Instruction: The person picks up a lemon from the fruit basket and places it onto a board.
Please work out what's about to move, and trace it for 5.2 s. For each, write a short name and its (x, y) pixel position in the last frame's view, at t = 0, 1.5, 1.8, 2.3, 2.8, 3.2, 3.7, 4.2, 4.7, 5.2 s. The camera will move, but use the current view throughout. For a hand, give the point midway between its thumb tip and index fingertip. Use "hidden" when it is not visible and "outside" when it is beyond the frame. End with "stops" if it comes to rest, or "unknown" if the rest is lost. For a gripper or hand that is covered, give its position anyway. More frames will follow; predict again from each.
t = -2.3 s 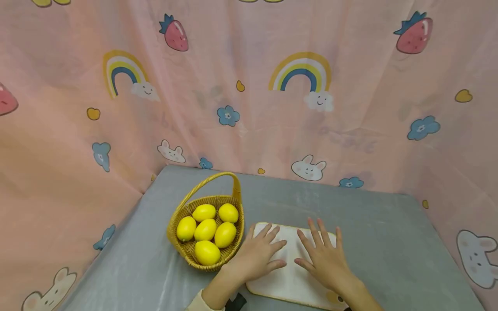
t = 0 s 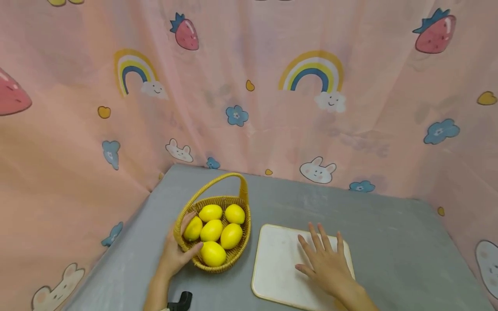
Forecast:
yellow lemon: (235, 214) (235, 214) (235, 214) (235, 214) (235, 214) (232, 213) (230, 213) (226, 219) (227, 215) (248, 208)
right hand: (303, 250) (284, 232) (269, 225) (252, 213) (241, 209) (233, 208) (233, 209) (231, 216) (232, 213) (251, 205)

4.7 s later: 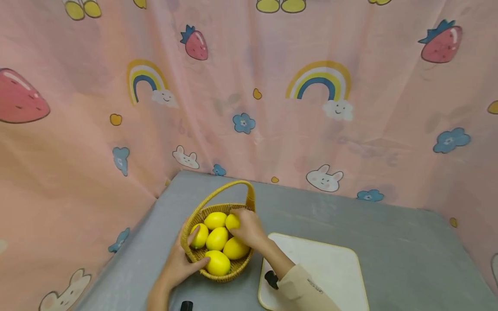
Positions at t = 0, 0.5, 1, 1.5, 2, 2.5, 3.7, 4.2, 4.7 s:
yellow lemon: (233, 222) (255, 216) (286, 220) (310, 230) (337, 244) (353, 259) stops
right hand: (238, 220) (258, 212) (288, 216) (313, 224) (338, 237) (354, 250) (355, 250) (352, 240) (337, 226)

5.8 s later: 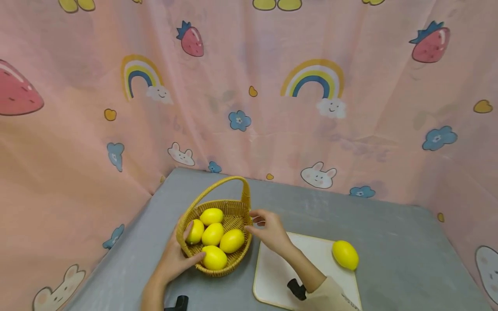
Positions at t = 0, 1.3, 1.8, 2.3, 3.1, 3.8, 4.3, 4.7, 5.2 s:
yellow lemon: (232, 241) (229, 241) (230, 239) (230, 239) (237, 227) (283, 226) (303, 233) (308, 245) (309, 251)
right hand: (253, 220) (234, 242) (237, 242) (236, 241) (238, 224) (284, 223) (305, 230) (311, 240) (311, 246)

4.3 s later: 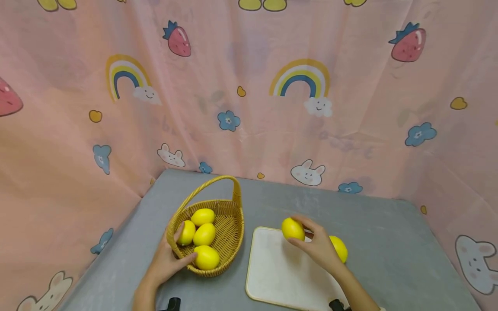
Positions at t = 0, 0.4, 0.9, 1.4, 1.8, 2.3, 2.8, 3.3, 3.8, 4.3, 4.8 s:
yellow lemon: (293, 230) (298, 242) (299, 247) stops
right hand: (295, 226) (301, 237) (302, 242) (301, 242) (302, 240) (304, 231) (298, 224) (287, 223) (269, 221) (255, 223) (240, 227)

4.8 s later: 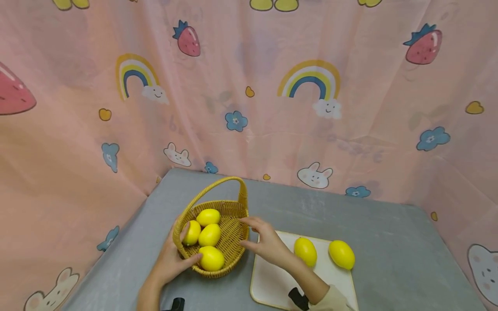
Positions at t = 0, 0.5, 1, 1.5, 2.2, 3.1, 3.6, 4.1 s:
yellow lemon: (211, 258) (211, 258) (211, 258) (217, 258) (215, 256) (207, 260) (217, 244) (239, 228)
right hand: (246, 229) (229, 247) (226, 253) (226, 252) (226, 244) (208, 260) (219, 242) (241, 225)

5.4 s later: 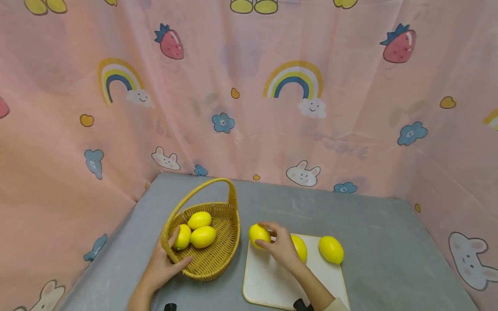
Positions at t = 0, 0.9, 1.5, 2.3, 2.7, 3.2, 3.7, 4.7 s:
yellow lemon: (260, 236) (262, 242) (259, 244) stops
yellow lemon: (203, 237) (203, 237) (203, 237) (203, 237) (203, 237) (203, 237) (198, 238) (200, 246)
right hand: (263, 231) (265, 239) (263, 240) (261, 229) (239, 222) (214, 227) (202, 239) (204, 247)

